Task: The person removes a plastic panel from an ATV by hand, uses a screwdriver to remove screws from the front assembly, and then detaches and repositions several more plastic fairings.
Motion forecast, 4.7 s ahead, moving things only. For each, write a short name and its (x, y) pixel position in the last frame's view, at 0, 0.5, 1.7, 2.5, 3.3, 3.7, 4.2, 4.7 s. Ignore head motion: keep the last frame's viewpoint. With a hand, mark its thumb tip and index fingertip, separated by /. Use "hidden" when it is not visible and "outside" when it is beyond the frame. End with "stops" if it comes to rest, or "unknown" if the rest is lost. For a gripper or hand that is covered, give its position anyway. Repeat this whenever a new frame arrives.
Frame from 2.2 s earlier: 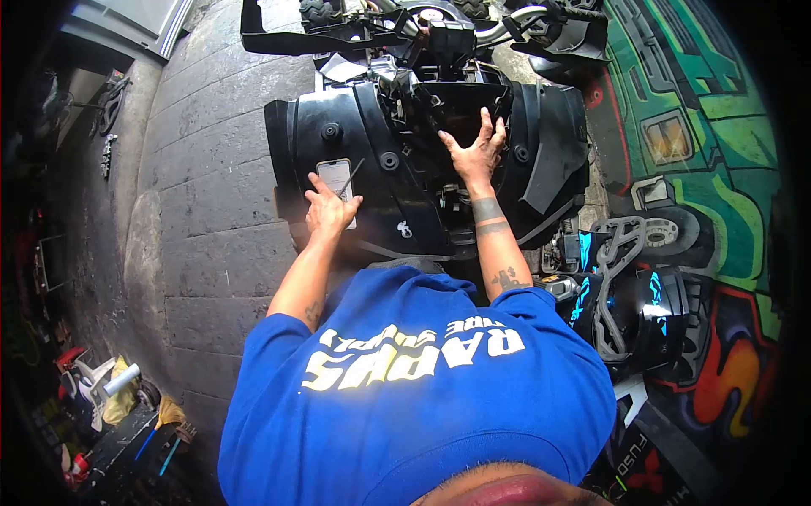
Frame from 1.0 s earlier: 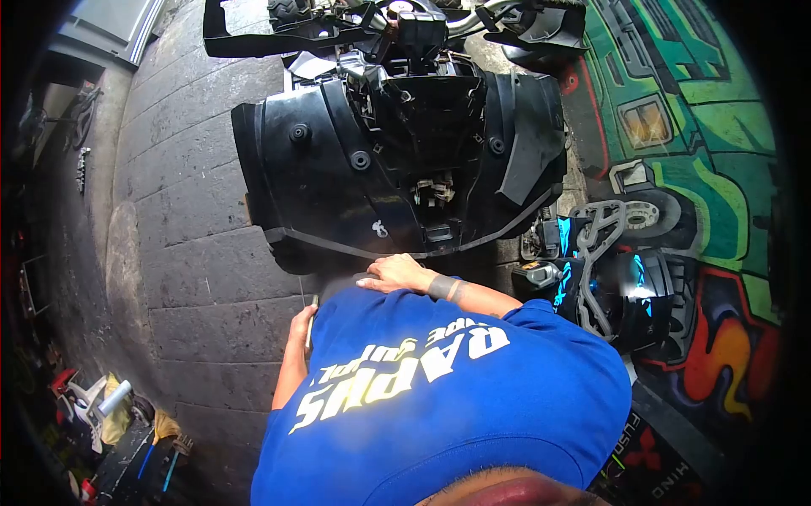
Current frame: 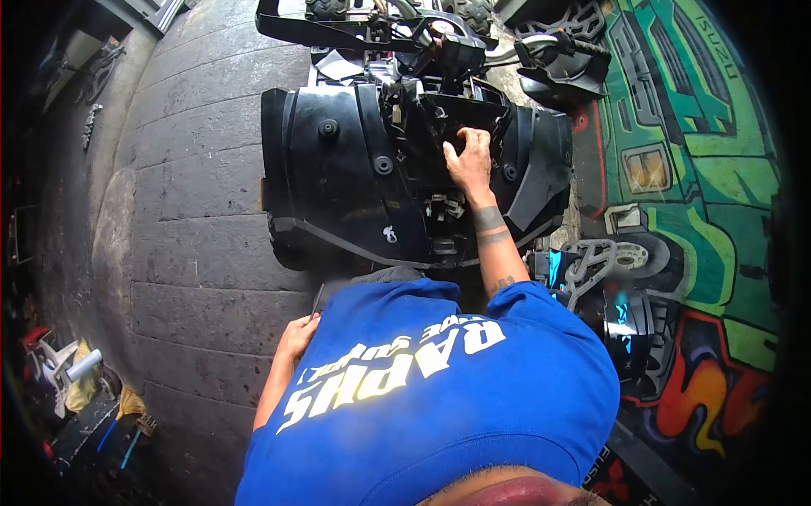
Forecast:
left hand: (319, 318)/(321, 316) (315, 323)/(321, 320) (262, 318)/(281, 317) (299, 332)/(306, 327) (316, 319)/(316, 312) (313, 324)/(314, 317) (315, 327)/(319, 320) (299, 335)/(301, 326)
right hand: (448, 141)/(461, 130) (461, 140)/(476, 132) (315, 332)/(309, 324) (306, 301)/(315, 306) (296, 299)/(307, 294) (277, 287)/(292, 286) (315, 307)/(319, 293) (320, 313)/(328, 305)

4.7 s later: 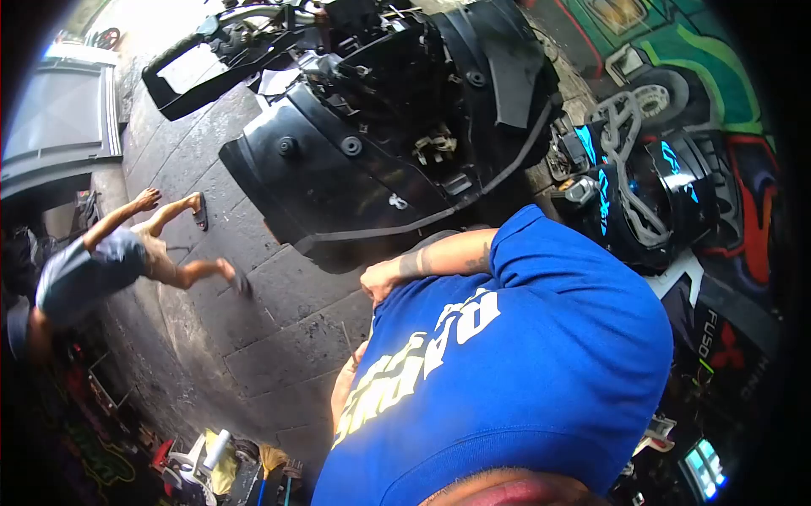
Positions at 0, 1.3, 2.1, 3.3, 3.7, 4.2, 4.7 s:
thin black screwdriver: hidden (406, 262) (492, 131) (500, 120) (528, 164) (554, 212) hidden
left hand: (369, 335)/(368, 325) (401, 278)/(394, 273) (506, 147)/(484, 133) (513, 115)/(487, 101) (496, 105)/(467, 102) (553, 230)/(540, 224) (605, 248)/(600, 240)
right hand: (376, 308)/(380, 296) (469, 301)/(471, 298) (534, 285)/(531, 286) (532, 259)/(531, 262) (549, 283)/(543, 283) (556, 315)/(551, 315) (555, 307)/(548, 308)

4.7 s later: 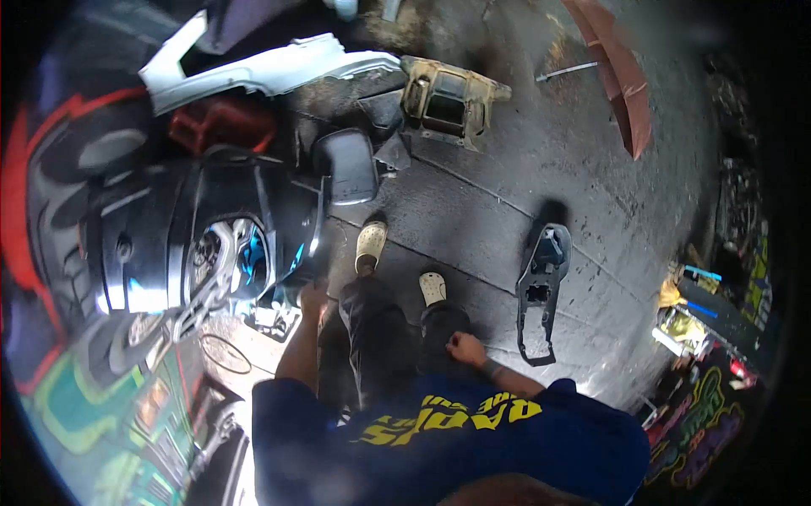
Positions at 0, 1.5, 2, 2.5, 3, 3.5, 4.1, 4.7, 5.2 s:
thin black screwdriver: hidden hidden hidden hidden hidden hidden (536, 481) (548, 480) (508, 497)
small triangular black plastic panel: (393, 153) (409, 184) (436, 285) (448, 302) (455, 298) (503, 315) (537, 488) (500, 498) (430, 502)
small triangular black plastic panel: (380, 110) (380, 110) (380, 110) (375, 107) (359, 147) (542, 350) (549, 505) outside outside
left hand: (324, 277)/(321, 284) (413, 170)/(398, 166) (435, 256)/(427, 255) (371, 123)/(362, 127) (334, 179)/(331, 177) (493, 352)/(503, 344) (534, 481)/(541, 486) (527, 491)/(524, 482) (490, 497)/(488, 500)
right hand: (448, 341)/(452, 340) (429, 350)/(432, 355) (450, 290)/(452, 285) (446, 306)/(452, 304) (456, 302)/(456, 300) (509, 329)/(509, 321) (511, 504)/(523, 490) (488, 502)/(488, 496) outside

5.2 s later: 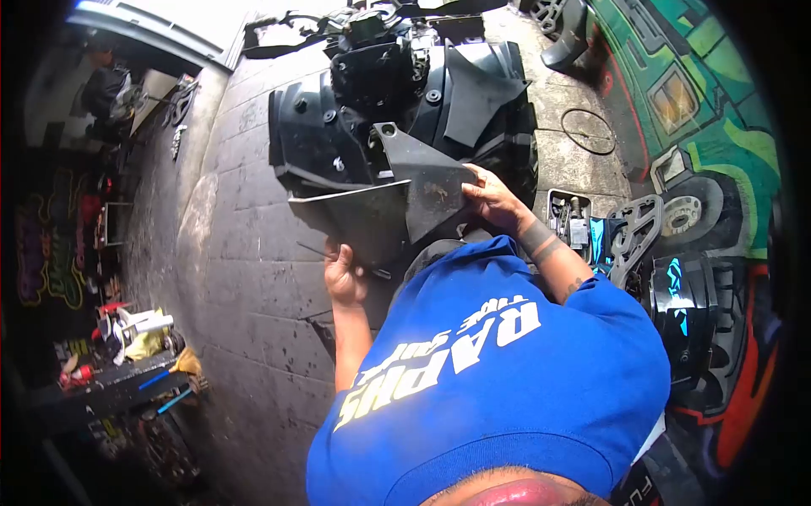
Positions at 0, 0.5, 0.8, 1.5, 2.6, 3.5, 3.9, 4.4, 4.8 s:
thin black screwdriver: (317, 250) (337, 196) (347, 181) (367, 151) hidden hidden hidden (335, 187) (336, 165)
small triangular black plastic panel: (427, 181) (444, 101) (435, 99) (437, 125) stops
small triangular black plastic panel: (362, 221) (366, 178) (351, 164) (394, 146) (411, 154) (420, 156) (401, 146) (324, 144) (326, 134)
left hand: (347, 240)/(338, 223) (347, 189)/(359, 188) (342, 167)/(339, 173) (382, 155)/(381, 157) (408, 168)/(391, 164) (417, 176)/(396, 167) (398, 168)/(383, 164) (311, 159)/(320, 163) (320, 146)/(324, 151)
right hand: (463, 180)/(449, 164) (462, 110)/(464, 107) (451, 109)/(456, 104) (457, 139)/(468, 133) (467, 120)/(472, 113) stops

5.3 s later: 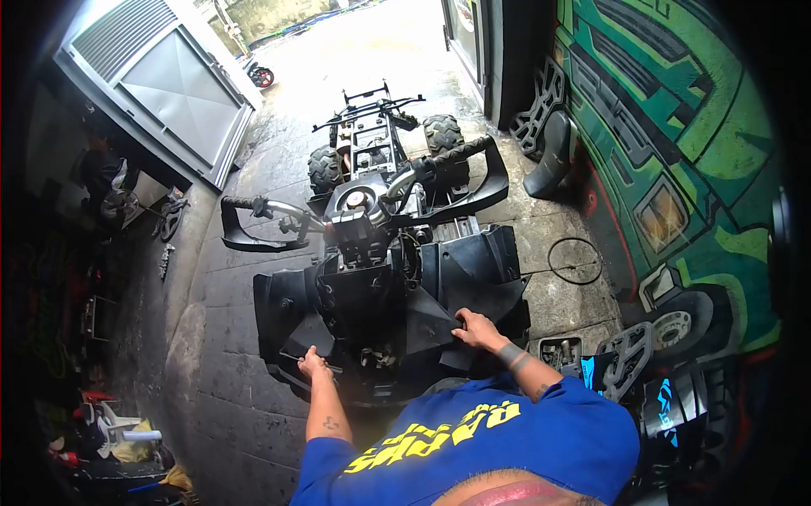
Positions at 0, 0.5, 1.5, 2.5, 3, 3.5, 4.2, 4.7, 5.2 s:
thin black screwdriver: (326, 367) (384, 341) (372, 323) (397, 301) (411, 303) (460, 324) hidden hidden hidden
small triangular black plastic panel: (427, 321) (439, 327) (404, 301) (474, 292) (470, 293) (486, 276) (477, 251) (477, 258) (485, 263)
large Y-shaped black plastic fairing: (480, 296) (480, 296) (480, 296) (480, 296) (480, 296) (480, 327) (418, 330) (373, 326) (337, 310)
left hand: (312, 343)/(307, 350) (408, 347)/(397, 341) (396, 329)/(391, 323) (426, 305)/(422, 293) (436, 310)/(433, 308) (471, 337)/(452, 327) (400, 367)/(392, 359) (369, 359)/(359, 349) (324, 336)/(321, 321)
right hand: (454, 329)/(459, 314) (457, 332)/(454, 320) (425, 298)/(429, 292) (504, 271)/(500, 268) (488, 261)/(484, 261) (509, 251)/(502, 250) (498, 246)/(504, 255) (494, 258)/(500, 265) (495, 272)/(500, 276)

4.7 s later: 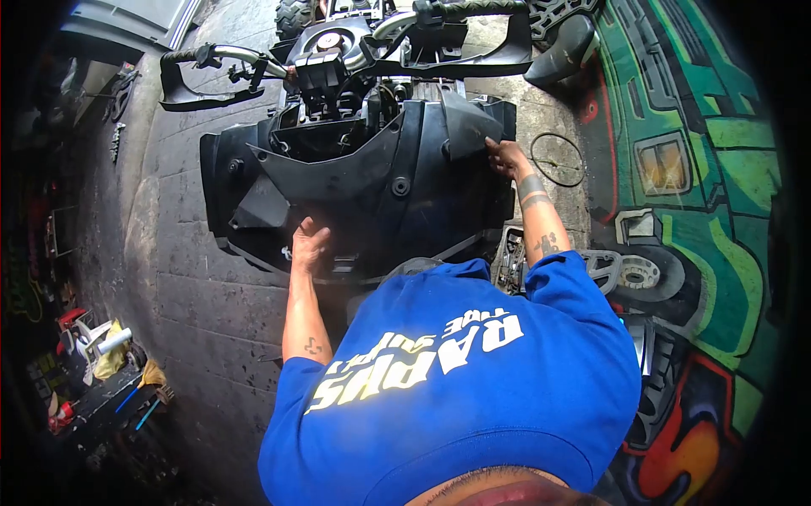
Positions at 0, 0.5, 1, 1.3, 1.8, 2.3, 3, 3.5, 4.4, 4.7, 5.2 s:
thin black screwdriver: hidden hidden (297, 55) (372, 67) (330, 172) (310, 164) (265, 52) hidden hidden hidden (291, 236)
small triangular black plastic panel: (466, 128) (473, 136) (466, 141) (451, 164) (450, 160) (449, 157) (451, 160) (448, 162) (446, 134) (449, 133) (456, 171)
large Y-shaped black plastic fairing: (336, 190) (284, 172) (274, 105) (337, 106) (319, 81) (310, 117) (317, 32) (302, 67) (347, 207) (349, 186) (275, 224)
left hand: (329, 227)/(318, 216) (278, 204)/(275, 186) (257, 54)/(258, 52) (338, 63)/(338, 62) (333, 181)/(313, 127) (302, 175)/(283, 132) (268, 78)/(270, 52) (288, 152)/(272, 107) (369, 193)/(323, 170) (373, 196)/(341, 179) (312, 233)/(309, 229)
right hand: (485, 133)/(491, 142) (484, 149)/(487, 154) (479, 156)/(481, 163) (466, 177)/(471, 182) (461, 178)/(473, 192) (462, 176)/(472, 187) (464, 178)/(471, 186) (463, 178)/(472, 188) (456, 174)/(461, 182) (459, 176)/(466, 185) (459, 194)/(464, 207)

